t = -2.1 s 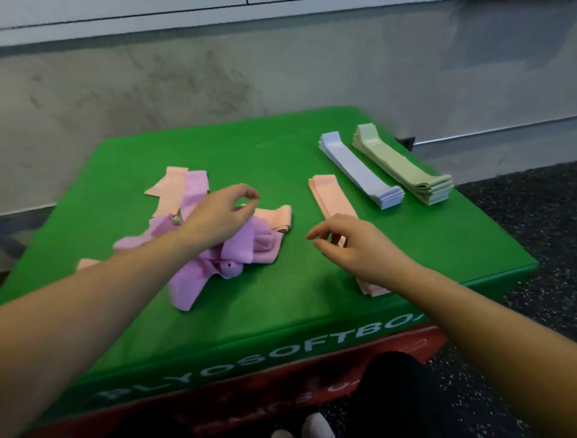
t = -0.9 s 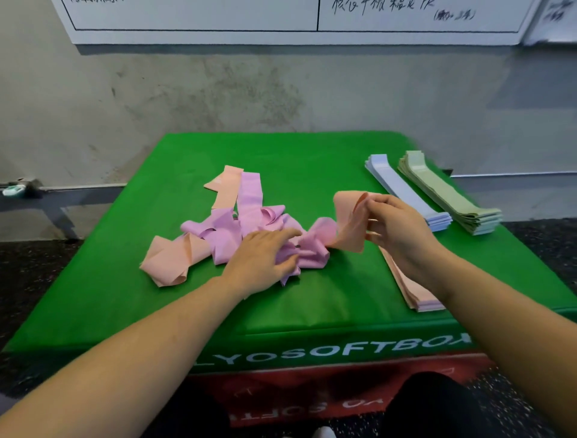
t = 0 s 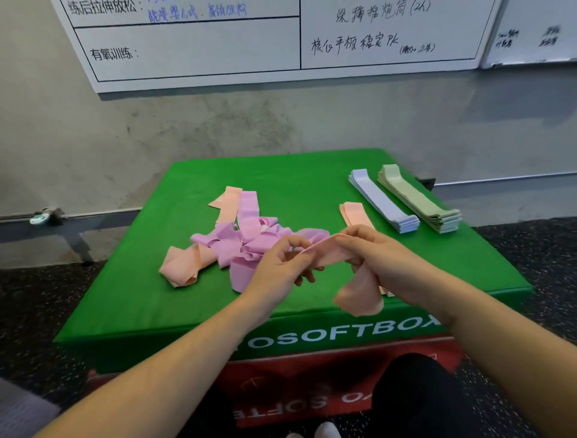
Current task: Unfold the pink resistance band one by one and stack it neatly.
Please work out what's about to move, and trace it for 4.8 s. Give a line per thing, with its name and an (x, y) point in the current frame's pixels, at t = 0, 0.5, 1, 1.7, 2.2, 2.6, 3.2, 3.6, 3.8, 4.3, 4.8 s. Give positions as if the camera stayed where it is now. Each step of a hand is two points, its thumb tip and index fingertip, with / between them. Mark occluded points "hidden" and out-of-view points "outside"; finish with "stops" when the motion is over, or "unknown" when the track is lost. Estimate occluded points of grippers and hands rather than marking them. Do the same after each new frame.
pink resistance band: (347, 266) (351, 263) (356, 273) (354, 246) (372, 231) (384, 231) (375, 245) (370, 242) stops
left hand: (313, 251)/(314, 250) (302, 238)/(313, 233) (311, 215)/(320, 213) (320, 195)/(319, 195) (337, 190)/(338, 189) (351, 198)/(353, 193) (352, 203)/(351, 197) (350, 200)/(346, 191) (340, 200)/(342, 197) (239, 234)/(240, 231) (221, 233)/(224, 227)
right hand: (330, 236)/(332, 242) (349, 250)/(337, 256) (349, 265)/(344, 271) (374, 277)/(375, 275) (419, 290)/(394, 271) (422, 269)/(407, 264) (396, 287)/(391, 285) (400, 275)/(394, 269) (390, 262)/(382, 262) (296, 239)/(289, 237) (237, 213)/(228, 214)

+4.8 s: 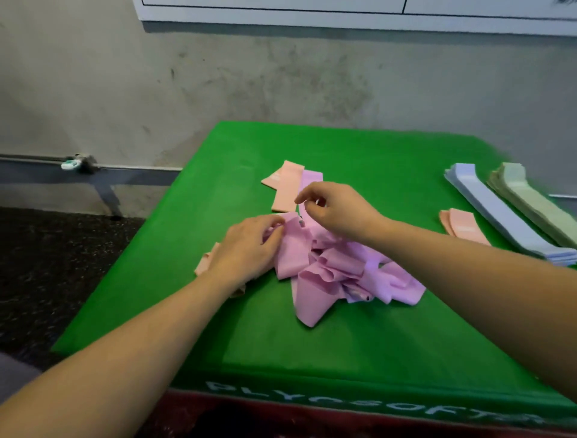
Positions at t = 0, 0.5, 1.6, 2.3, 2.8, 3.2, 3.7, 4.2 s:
pink resistance band: (285, 184) (284, 183) (409, 205) (522, 233) outside outside (548, 277) (541, 269)
left hand: (283, 227)/(285, 218) (279, 229)/(282, 225) (367, 251)/(367, 211) (549, 204)/(558, 197) outside (552, 176)/(556, 187) (507, 192)/(520, 169) (467, 174)/(473, 174)
right hand: (309, 203)/(295, 203) (279, 205)/(286, 210) (430, 176)/(430, 172) outside/(544, 172) outside outside/(563, 311) outside outside

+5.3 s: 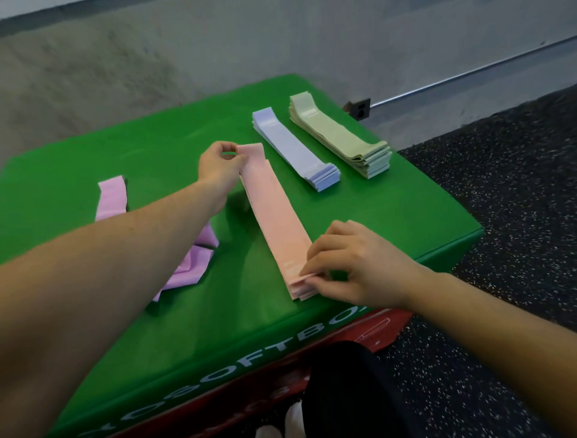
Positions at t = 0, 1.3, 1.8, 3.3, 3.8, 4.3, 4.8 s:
pink resistance band: (278, 219) (254, 219) stops
pink resistance band: outside outside outside (55, 318) (104, 363) (109, 432) outside
left hand: (244, 156)/(239, 150) (97, 230)/(100, 225) outside (24, 384)/(40, 355) (38, 378)/(71, 324) (20, 359)/(116, 314) outside/(19, 403)
right hand: (307, 279)/(305, 275) (184, 283)/(173, 280) outside (51, 248)/(17, 267) outside/(43, 287) (30, 313)/outside (153, 303)/(115, 312)

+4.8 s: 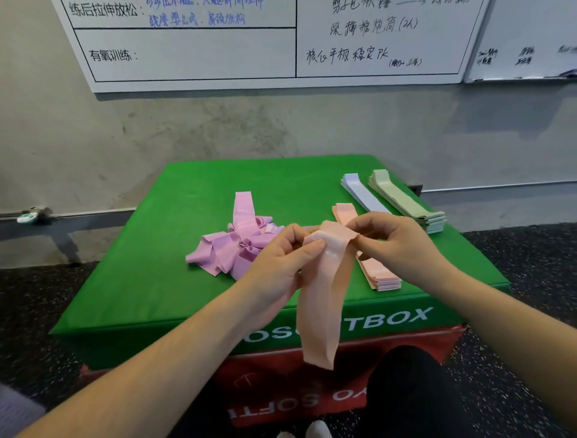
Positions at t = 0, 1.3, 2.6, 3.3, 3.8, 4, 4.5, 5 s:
pink resistance band: (325, 291) (347, 286) (387, 225) (366, 246) (364, 248) (364, 247) (361, 240) (366, 254)
stack of pink resistance bands: (372, 266) (372, 266) (372, 266) (372, 266) (379, 239) (379, 238) (373, 235) (379, 251)
left hand: (323, 247)/(314, 252) (358, 221)/(371, 225) (358, 181)/(357, 177) (349, 206)/(344, 202) (346, 215)/(343, 207) (343, 213)/(349, 203) (320, 199)/(336, 195) (306, 238)/(324, 216)
right hand: (349, 239)/(343, 234) (374, 221)/(357, 217) (406, 266)/(413, 251) (380, 268)/(390, 264) (376, 272)/(389, 274) (376, 275)/(388, 277) (377, 275)/(385, 268) (421, 258)/(407, 253)

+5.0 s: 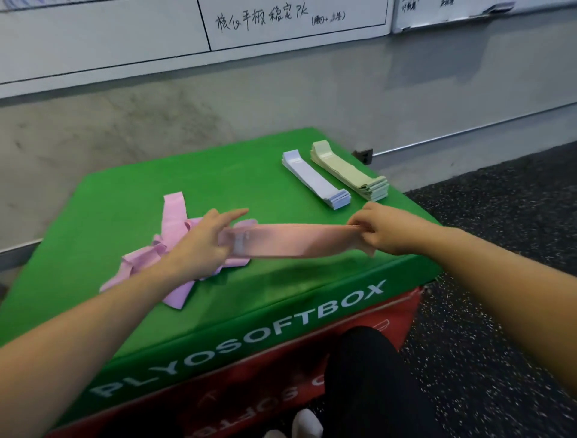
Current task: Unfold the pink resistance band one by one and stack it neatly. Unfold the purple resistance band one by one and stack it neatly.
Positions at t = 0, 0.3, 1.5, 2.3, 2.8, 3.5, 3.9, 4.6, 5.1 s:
pink resistance band: (302, 241) (298, 262) (300, 259) (280, 198) (287, 186) (277, 186) stops
stack of pink resistance bands: (302, 241) (298, 258) (301, 256) (280, 201) (287, 191) stops
purple resistance band: hidden hidden hidden hidden hidden (241, 241) (241, 241) (212, 224) (232, 213)
tangled pile of purple resistance bands: (171, 253) (171, 253) (171, 253) (171, 253) (171, 253) (171, 253) (171, 253) (160, 259) (163, 260)
left hand: (233, 238)/(249, 207) (237, 274)/(247, 249) (236, 264)/(240, 247) (240, 162)/(247, 149) (262, 159)/(273, 150) (242, 164)/(243, 154) (198, 214)/(201, 213) (199, 261)/(183, 214) (150, 257)/(151, 234)
right hand: (361, 233)/(348, 230) (360, 246)/(342, 235) (374, 254)/(367, 228) (332, 244)/(308, 227) (308, 222)/(299, 211) (306, 224)/(296, 198) (258, 239)/(250, 215) (228, 206)/(229, 211) (225, 183)/(224, 183)

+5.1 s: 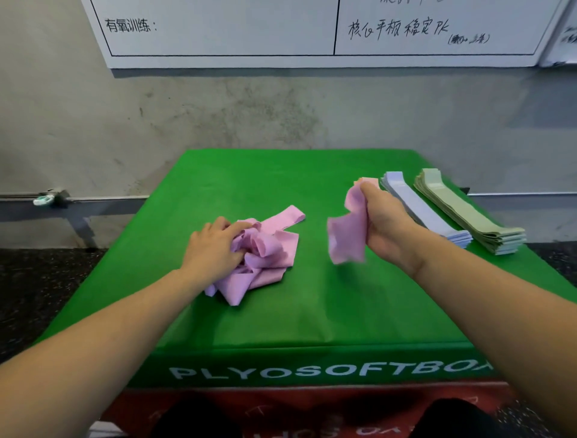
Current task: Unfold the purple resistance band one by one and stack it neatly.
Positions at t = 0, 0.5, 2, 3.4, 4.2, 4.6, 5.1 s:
purple resistance band: (348, 228) (341, 264) (422, 335) (366, 271) (367, 277) stops
left hand: (246, 248)/(251, 225) (306, 216)/(302, 205) (446, 202)/(426, 190) (360, 218)/(357, 212) (344, 220)/(348, 215) (308, 251)/(308, 241) (291, 279)/(293, 252)
right hand: (352, 194)/(350, 194) (329, 219)/(324, 220) (462, 220)/(476, 202) (380, 307)/(372, 289) (390, 330)/(379, 315) (386, 291)/(381, 286) (314, 254)/(303, 239)

